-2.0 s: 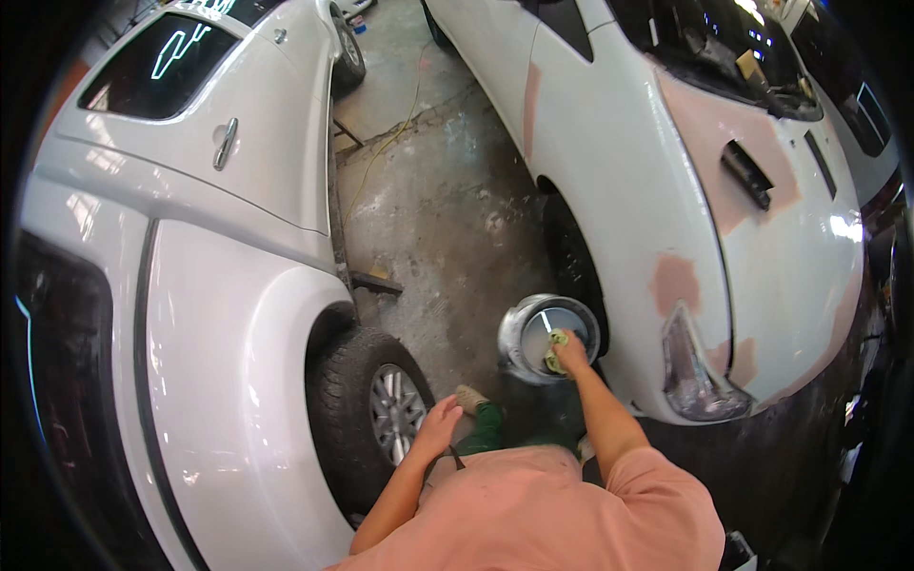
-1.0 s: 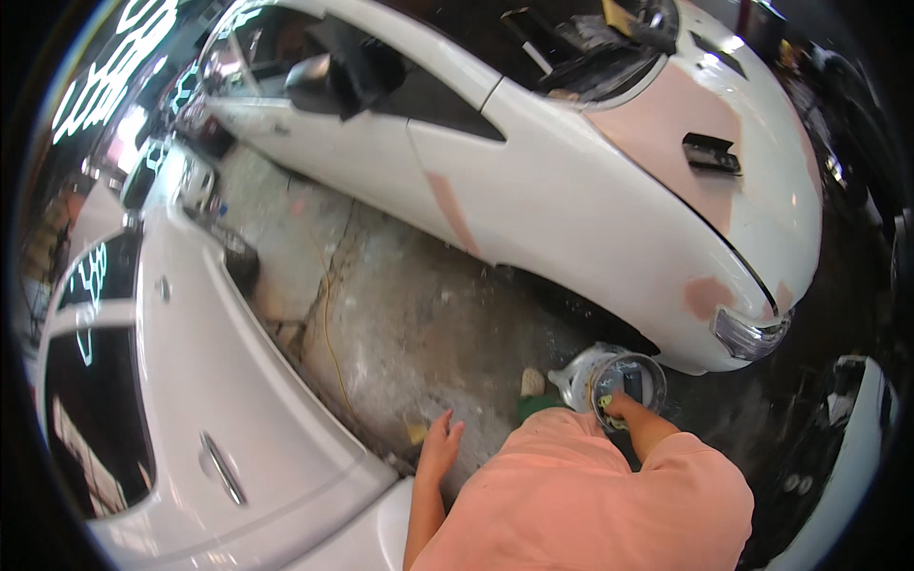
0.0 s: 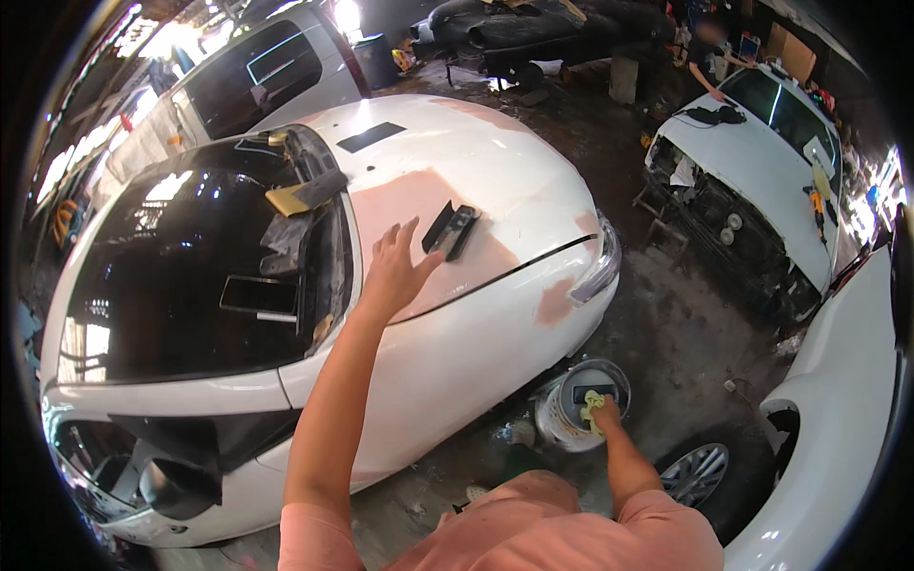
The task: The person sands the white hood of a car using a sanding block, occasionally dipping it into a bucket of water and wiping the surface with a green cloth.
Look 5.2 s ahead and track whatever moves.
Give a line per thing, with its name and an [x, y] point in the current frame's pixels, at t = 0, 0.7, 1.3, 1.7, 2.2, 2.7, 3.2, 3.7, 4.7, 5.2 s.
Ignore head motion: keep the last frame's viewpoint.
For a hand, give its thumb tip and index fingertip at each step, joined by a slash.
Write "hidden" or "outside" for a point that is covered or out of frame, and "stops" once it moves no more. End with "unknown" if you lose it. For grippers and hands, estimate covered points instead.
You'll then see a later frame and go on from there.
white plastic bucket: [583, 404] [579, 411] [568, 362] stops
green cloth: [591, 407] [575, 425] [566, 253] [400, 207] [523, 192] stops
black sanding block: [451, 231] [437, 227] [441, 238] [432, 237] [422, 234] [413, 216] [401, 203] [399, 194] [411, 187] [420, 189]
left hand: [440, 262]/[414, 226] [434, 240]/[436, 216] [438, 252]/[430, 237] [422, 242]/[415, 229] [421, 242]/[417, 226] [413, 226]/[406, 214] [404, 215]/[399, 204] [399, 205]/[394, 192] [411, 202]/[403, 191] [415, 202]/[411, 192]
right hand: [592, 410]/[602, 399] [571, 420]/[577, 421] [564, 243]/[565, 222] [408, 203]/[415, 188] [517, 192]/[530, 183] [509, 194]/[524, 181] stops

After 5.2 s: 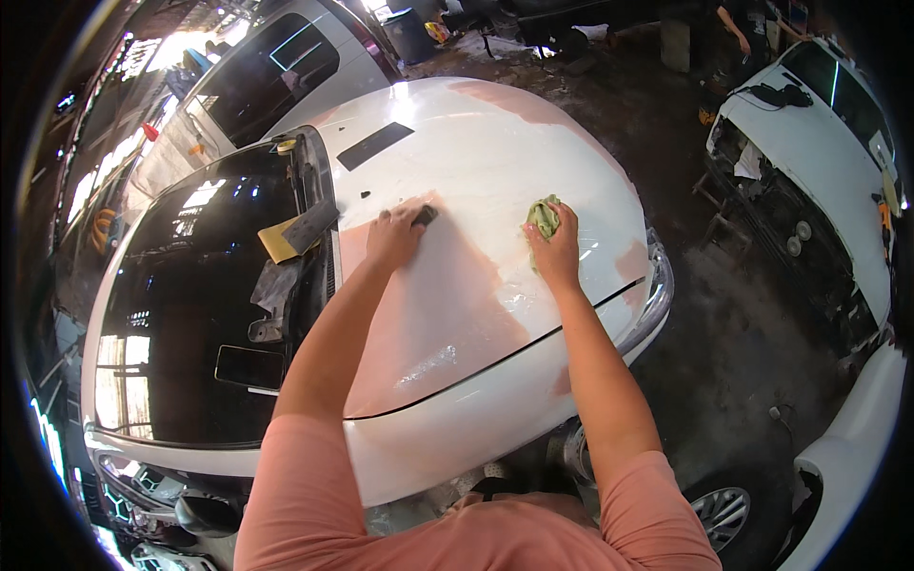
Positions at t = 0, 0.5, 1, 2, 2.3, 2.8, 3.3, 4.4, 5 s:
black sanding block: [423, 217] [422, 227] [411, 218] [409, 217] [412, 213] [407, 237] [402, 223] [427, 260] [432, 275]
left hand: [418, 234]/[414, 219] [414, 242]/[411, 224] [411, 229]/[406, 213] [409, 221]/[400, 211] [408, 221]/[401, 210] [412, 249]/[401, 234] [410, 232]/[398, 223] [420, 269]/[411, 256] [432, 279]/[422, 262]
right hand: [527, 227]/[550, 206] [532, 225]/[554, 204] [531, 226]/[554, 206] [532, 224]/[553, 206] [531, 221]/[552, 202] [526, 228]/[558, 196] [526, 228]/[556, 197] [534, 225]/[564, 194] [539, 223]/[568, 195]

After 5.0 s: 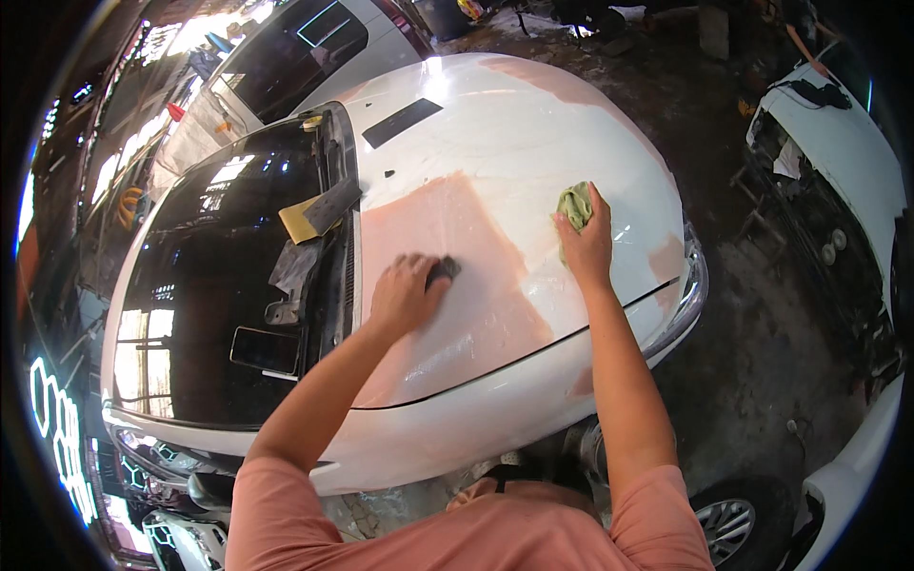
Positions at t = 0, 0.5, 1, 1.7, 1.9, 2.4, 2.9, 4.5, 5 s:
green cloth: [574, 207] [568, 207] [564, 210] [488, 194] [354, 249] [379, 232] [395, 225] [416, 332] [422, 330]
black sanding block: [441, 271] [441, 248] [447, 228] [396, 334] [396, 334] [410, 275] [408, 249] [405, 215] [412, 196]
left hand: [443, 273]/[433, 254] [442, 256]/[431, 237] [450, 241]/[439, 226] [440, 265]/[414, 219] [348, 238]/[351, 219] [392, 247]/[369, 224] [397, 232]/[394, 218] [416, 353]/[415, 332] [421, 352]/[422, 331]
right hand: [559, 215]/[590, 185] [552, 217]/[584, 185] [550, 220]/[578, 189] [468, 179]/[483, 175] [361, 238]/[381, 211] [433, 280]/[439, 258] [439, 253]/[433, 230] [441, 224]/[440, 203] [444, 200]/[449, 187]

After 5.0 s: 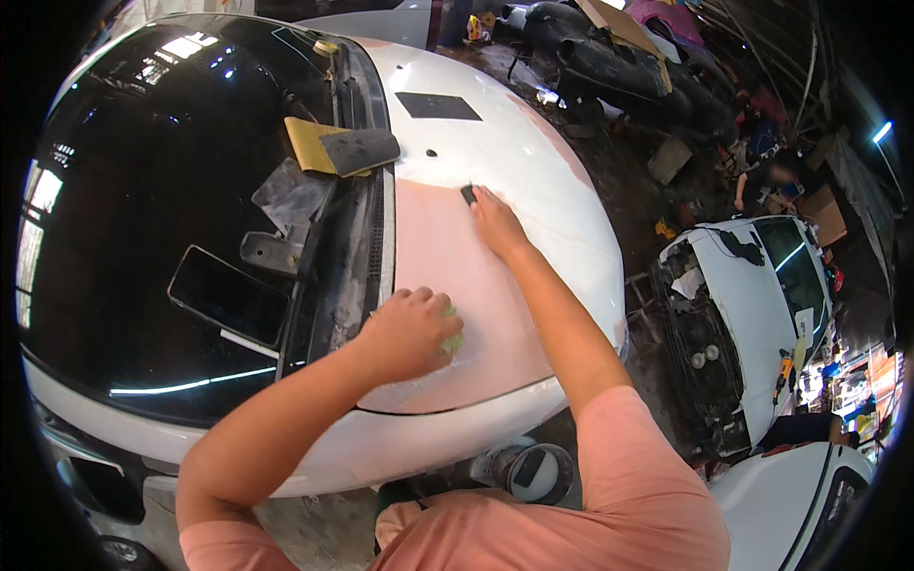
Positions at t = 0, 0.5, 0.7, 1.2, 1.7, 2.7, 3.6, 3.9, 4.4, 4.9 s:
green cloth: [450, 330] [444, 328] [421, 330] [428, 332] [438, 332] [439, 329] [440, 293] [447, 246] [437, 337] [455, 331]
black sanding block: [470, 196] [471, 201] [445, 285] [452, 256] [468, 219] [478, 194] [451, 197] [445, 217] [436, 253] [457, 215]
left hand: [446, 352]/[448, 330] [442, 352]/[444, 331] [418, 351]/[418, 329] [425, 356]/[426, 334] [432, 348]/[434, 327] [437, 348]/[440, 329] [441, 301]/[444, 289] [468, 244]/[450, 233] [436, 347]/[435, 331] [449, 350]/[448, 333]
right hand: [474, 211]/[474, 199] [473, 212]/[476, 202] [458, 301]/[453, 278] [462, 270]/[459, 250] [475, 231]/[473, 215] [481, 209]/[480, 195] [449, 207]/[448, 193] [438, 303]/[431, 276] [447, 264]/[442, 242] [467, 226]/[467, 210]

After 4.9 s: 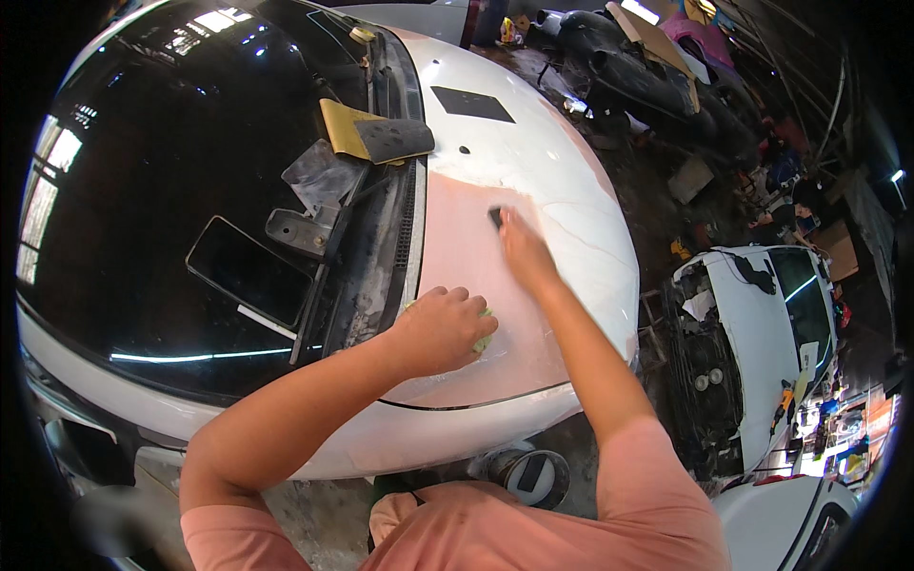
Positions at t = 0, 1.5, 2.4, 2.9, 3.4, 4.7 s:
green cloth: [483, 330] [470, 328] [470, 328] [463, 327] [459, 334] [455, 329]
black sanding block: [497, 217] [479, 226] [471, 234] [472, 270] [484, 283] [478, 257]
left hand: [474, 348]/[476, 331] [463, 345]/[466, 328] [460, 348]/[464, 329] [455, 345]/[455, 329] stops
right hand: [503, 229]/[504, 214] [488, 241]/[486, 223] [479, 250]/[475, 230] [485, 283]/[480, 261] [493, 298]/[487, 275] [488, 276]/[484, 256]

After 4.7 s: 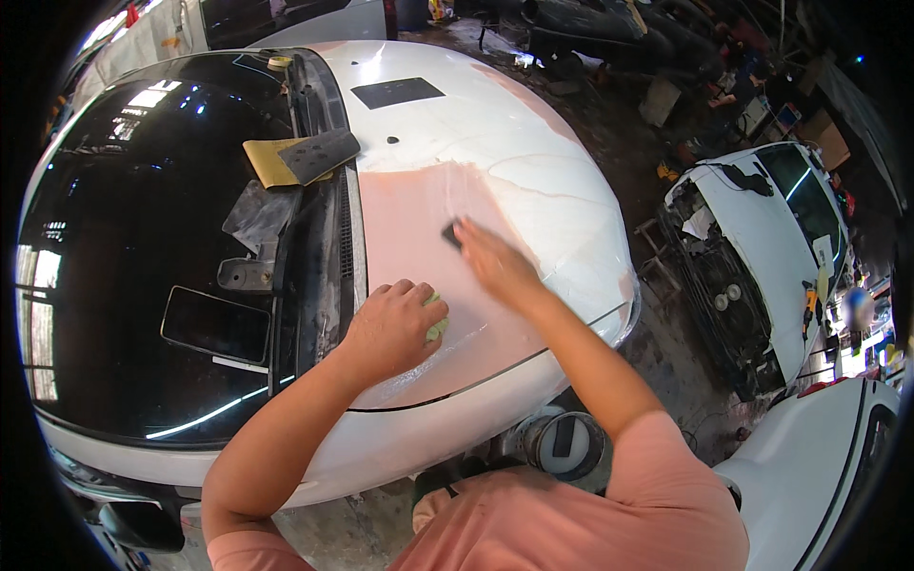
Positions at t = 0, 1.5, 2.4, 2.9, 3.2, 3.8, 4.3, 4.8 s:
green cloth: [434, 317] [416, 258] [551, 285] [557, 315] stops
black sanding block: [453, 234] [641, 360] [640, 394] [639, 412] [633, 448] [585, 513] [553, 526] [545, 540]
left hand: [433, 335]/[434, 317] [428, 253]/[419, 224] [559, 286]/[555, 268] [508, 289]/[492, 239] [524, 255]/[513, 213] [514, 282]/[507, 237] unknown
right hand: [466, 252]/[460, 232] [642, 374]/[648, 350] [642, 408]/[649, 383] [638, 424]/[648, 403] [629, 458]/[640, 440] [593, 503]/[602, 492] [556, 521]/[564, 514] [547, 533]/[555, 528]

